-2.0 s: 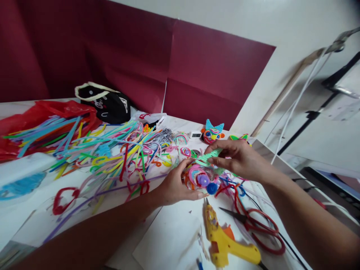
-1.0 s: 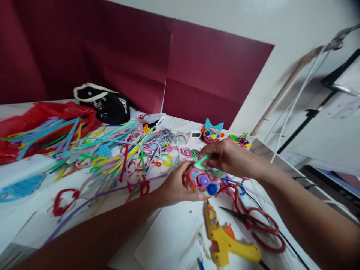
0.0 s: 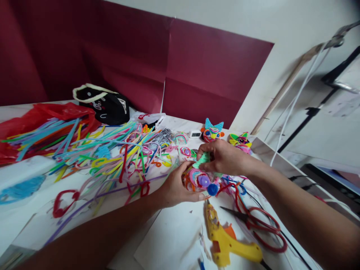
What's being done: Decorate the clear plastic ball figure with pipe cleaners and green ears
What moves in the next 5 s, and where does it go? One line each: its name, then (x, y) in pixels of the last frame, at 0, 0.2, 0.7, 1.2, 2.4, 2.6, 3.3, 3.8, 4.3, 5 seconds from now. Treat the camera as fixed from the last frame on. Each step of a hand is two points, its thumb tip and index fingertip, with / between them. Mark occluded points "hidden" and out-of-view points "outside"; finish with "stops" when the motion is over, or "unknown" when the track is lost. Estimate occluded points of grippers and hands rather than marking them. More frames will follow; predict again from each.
right hand: (203, 168)/(199, 164) (202, 168)/(199, 162) (202, 165)/(194, 148) (203, 159)/(196, 144) (206, 158)/(204, 158) (206, 157)/(199, 155) (200, 162)/(197, 157) (199, 164)/(198, 159) (200, 164)/(195, 158) (193, 154)/(191, 148)

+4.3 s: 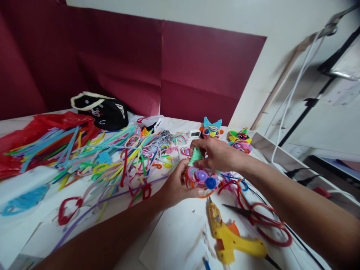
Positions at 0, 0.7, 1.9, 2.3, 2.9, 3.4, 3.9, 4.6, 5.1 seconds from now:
yellow hot glue gun: (229, 239) (229, 239) (229, 237) (235, 223) (247, 193) (247, 193) (246, 188) (248, 185) (251, 187)
green pipe cleaner ear: (196, 157) (196, 158) (190, 150) (192, 152) (196, 156) (197, 157) (198, 158) stops
left hand: (205, 192)/(197, 166) (206, 192)/(199, 165) (202, 185)/(190, 160) (202, 188)/(189, 160) (204, 197)/(195, 164) (204, 197)/(196, 163) (205, 198)/(194, 164) stops
right hand: (199, 163)/(193, 158) (191, 154)/(189, 148) (245, 245)/(228, 231) unknown

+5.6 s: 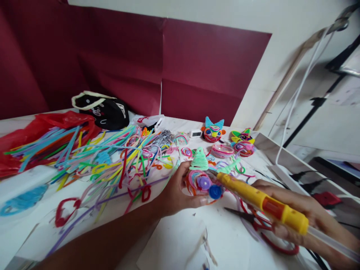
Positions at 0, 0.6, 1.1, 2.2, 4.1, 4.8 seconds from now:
yellow hot glue gun: (258, 197) (261, 202) (249, 188) (240, 186) (239, 193) (245, 195)
green pipe cleaner ear: (200, 159) (201, 160) (202, 159) (206, 161) stops

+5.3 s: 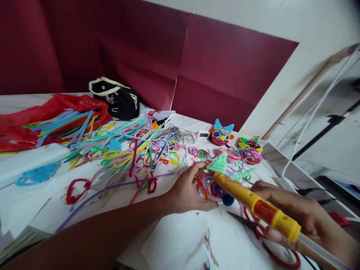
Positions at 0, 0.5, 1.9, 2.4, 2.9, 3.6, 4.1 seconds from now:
clear plastic ball figure with pipe cleaner face: (212, 187) (212, 187) (212, 187) (213, 184) (211, 179) (213, 183) (213, 184)
yellow hot glue gun: (254, 202) (253, 203) (253, 212) hidden hidden (247, 258) (247, 258)
green pipe cleaner ear: (219, 164) (219, 164) (219, 165) (216, 162) (211, 157) (213, 160) (215, 162)
left hand: (218, 209)/(208, 167) (219, 209)/(208, 167) (219, 210)/(209, 167) (218, 206)/(207, 165) (217, 199)/(204, 162) (217, 202)/(207, 165) (219, 203)/(208, 167)

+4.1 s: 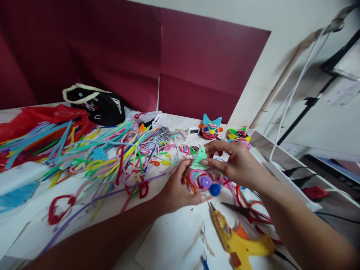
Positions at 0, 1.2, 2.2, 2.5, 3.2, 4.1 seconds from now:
clear plastic ball figure with pipe cleaner face: (202, 179) (200, 178) (201, 186) (200, 186) (201, 188) (203, 191)
green pipe cleaner ear: (200, 158) (199, 158) (197, 167) stops
left hand: (208, 198)/(196, 164) (208, 196)/(196, 163) (207, 197)/(197, 164) (203, 200)/(195, 164) (205, 203)/(202, 173) (196, 180)/(190, 160)
right hand: (204, 161)/(204, 156) (202, 159)/(196, 146) (202, 167)/(194, 160) (202, 169)/(194, 163) stops

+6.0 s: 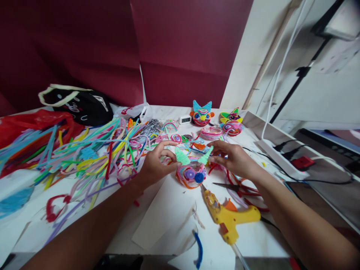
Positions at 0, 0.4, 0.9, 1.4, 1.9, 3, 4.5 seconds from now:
right hand: (212, 158)/(207, 147) (209, 159)/(204, 149) (208, 161)/(205, 152) (209, 162)/(205, 153) (207, 164)/(205, 153) stops

